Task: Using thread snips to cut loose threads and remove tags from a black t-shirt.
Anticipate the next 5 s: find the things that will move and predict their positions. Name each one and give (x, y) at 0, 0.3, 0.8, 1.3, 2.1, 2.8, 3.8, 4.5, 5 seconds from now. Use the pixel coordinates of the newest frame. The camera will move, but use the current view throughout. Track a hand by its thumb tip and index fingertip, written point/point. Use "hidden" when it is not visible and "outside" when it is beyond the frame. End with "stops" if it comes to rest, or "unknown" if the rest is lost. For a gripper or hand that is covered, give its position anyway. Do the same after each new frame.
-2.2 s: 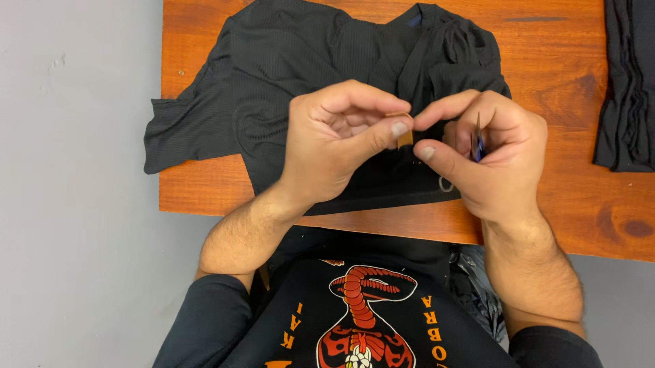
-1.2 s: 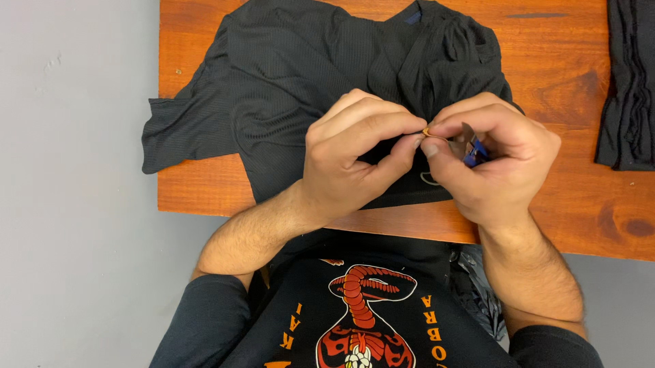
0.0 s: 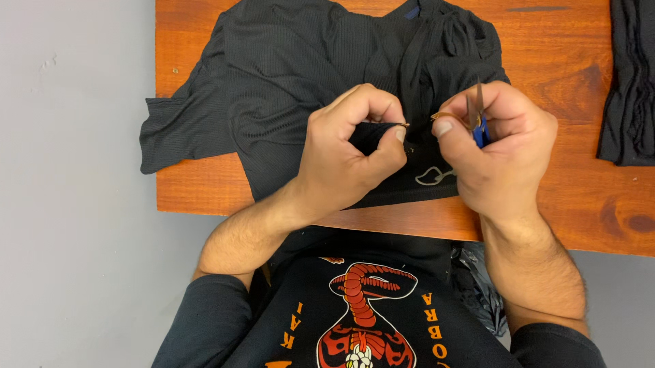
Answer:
black ribbed t-shirt: (322, 92) (327, 86) (345, 97) (345, 97) (344, 86) (337, 79) (334, 99) (337, 101) (332, 90)
blue thread snips with string loop: (479, 123) (526, 108) (581, 160) outside (568, 115) (579, 129) stops
tan paper tag strip: (444, 117) (508, 106) (525, 132) outside hidden hidden hidden hidden hidden
left hand: (398, 132)/(394, 134) (405, 128)/(406, 127) (336, 165)/(340, 170) (309, 183)/(315, 184) (373, 164)/(374, 160) (366, 173)/(355, 112) (389, 177)/(388, 165) (269, 289)/(283, 282) (360, 140)/(383, 134)
right hand: (442, 120)/(453, 125) (476, 108)/(484, 103) (527, 132)/(540, 132) outside (552, 127)/(575, 89) (424, 143)/(408, 137) (410, 165)/(423, 122) (423, 182)/(447, 170) (411, 180)/(468, 163)

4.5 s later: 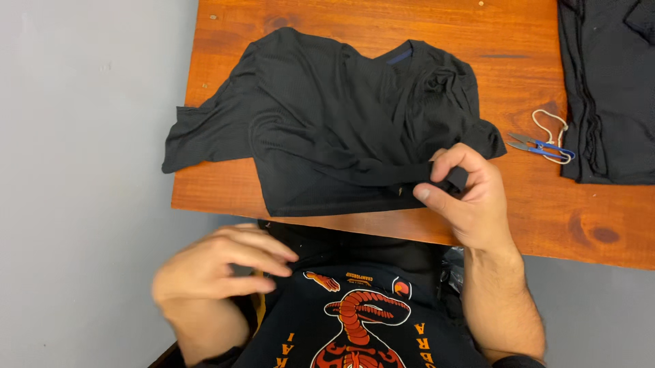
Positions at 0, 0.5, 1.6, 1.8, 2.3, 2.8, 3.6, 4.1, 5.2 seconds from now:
black ribbed t-shirt: (343, 123) (340, 112) (344, 120) (342, 122) (348, 130) (349, 130) (340, 125) (348, 135) (350, 135)
left hand: (276, 284)/(289, 279) (363, 152)/(383, 147) (315, 194)/(315, 205) (325, 292)/(356, 291) (321, 182)/(362, 164) (249, 188)/(337, 175) (318, 143)/(321, 124) (306, 159)/(308, 155) (284, 147)/(316, 150)
right hand: (417, 194)/(437, 184) (406, 192)/(455, 177) (426, 176)/(470, 186) (422, 194)/(455, 202) (394, 255)/(388, 247) (326, 311)/(325, 235) (373, 141)/(362, 149) (446, 125)/(415, 137) (472, 137)/(447, 157)

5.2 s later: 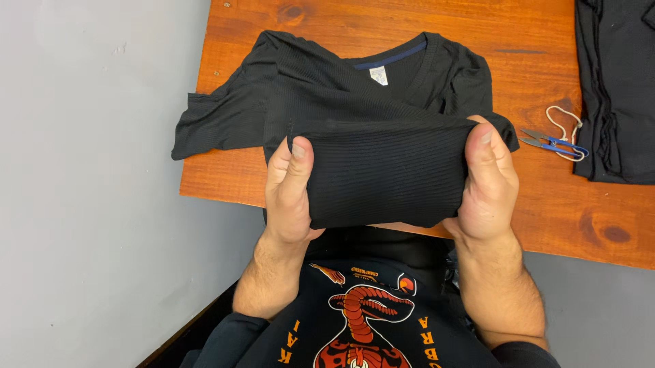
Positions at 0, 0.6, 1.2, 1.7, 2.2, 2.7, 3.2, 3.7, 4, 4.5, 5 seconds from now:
black ribbed t-shirt: (363, 128) (361, 135) (327, 192) (368, 182) (425, 312) outside outside (512, 294) (494, 274) stops
gray plastic bag: (453, 271) (453, 271) (453, 271) (453, 271) (453, 271) (453, 271) (489, 276) (497, 298) (497, 288) (515, 280) (513, 285)
left hand: (299, 136)/(331, 140) (316, 114)/(285, 80) (248, 125)/(249, 108) outside (495, 353)/(467, 287) (518, 311)/(495, 295) (492, 283)/(514, 258) (517, 227)/(517, 228) (525, 217)/(521, 218) (513, 218)/(503, 208) (516, 213)/(474, 205)
right hand: (488, 133)/(460, 152) (442, 141)/(477, 113) (413, 263)/(402, 245) outside (399, 328)/(405, 273) outside outside (485, 300)/(497, 294) (465, 322)/(477, 366) (504, 310)/(496, 305) (512, 315)/(498, 329)

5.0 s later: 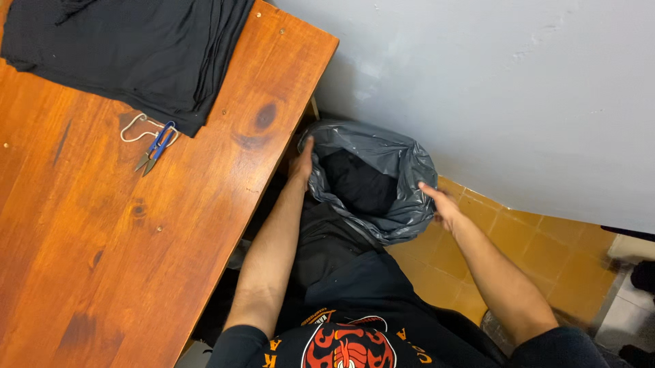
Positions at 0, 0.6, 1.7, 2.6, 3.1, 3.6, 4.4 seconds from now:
gray plastic bag: (370, 181) (364, 193) outside stops
black ribbed t-shirt: hidden hidden (118, 16) (55, 340) (94, 321) outside outside
left hand: (317, 139)/(308, 161) (307, 167)/(288, 160) outside/(169, 365) outside outside/(67, 351) outside outside
right hand: (414, 182)/(433, 192) (444, 172)/(464, 170) outside (94, 309)/outside (102, 308)/(103, 295) (114, 344)/(50, 279) outside

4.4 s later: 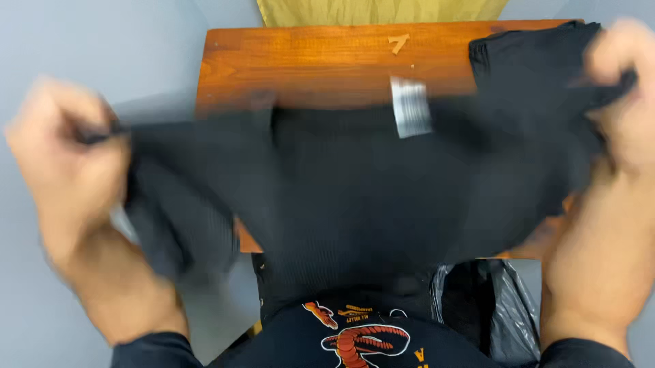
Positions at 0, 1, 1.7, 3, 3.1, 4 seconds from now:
black ribbed t-shirt: (353, 184) (344, 174) (359, 142) (325, 135) (324, 136) (343, 158)
left hand: (109, 145)/(98, 139) (282, 188)/(290, 188) (298, 189)/(289, 173) (235, 180)/(234, 176) (239, 180)/(241, 175) (242, 211)/(231, 202)
right hand: (567, 89)/(603, 79) (433, 167)/(434, 176) (421, 190)/(440, 175) (482, 183)/(473, 159) (434, 187)/(428, 175) (494, 177)/(493, 173)

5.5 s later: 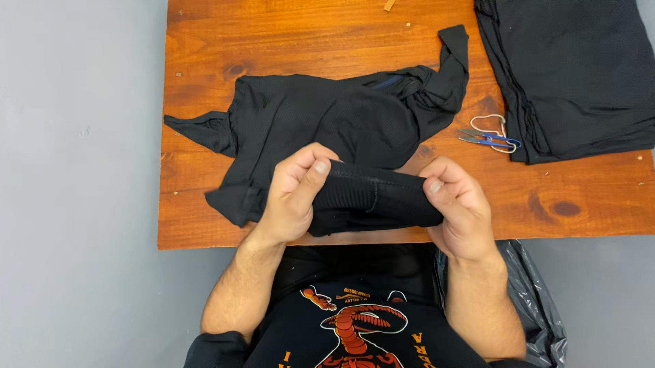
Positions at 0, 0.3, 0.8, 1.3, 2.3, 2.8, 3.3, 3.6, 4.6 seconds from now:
blue thread snips with string loop: (490, 140) (490, 140) (490, 140) (477, 142) (446, 175) (399, 191) (410, 199) (482, 172) hidden
black ribbed t-shirt: (333, 138) (324, 138) (321, 134) (324, 134) (322, 137) (320, 136) (321, 138) (337, 138) (366, 136)
left hand: (321, 163)/(338, 176) (375, 210)/(387, 182) (376, 206)/(379, 224) (382, 206)/(394, 217) (386, 206)/(395, 216) (388, 204)/(399, 214) (404, 207)/(409, 200) (280, 190)/(302, 146) (352, 181)/(319, 157)
right hand: (433, 185)/(423, 188) (427, 191)/(418, 194) (480, 158)/(468, 137) (497, 168)/(492, 142) (441, 190)/(433, 183) (412, 214)/(403, 198) (387, 206)/(396, 180) (500, 151)/(512, 147) (593, 160)/(592, 177)

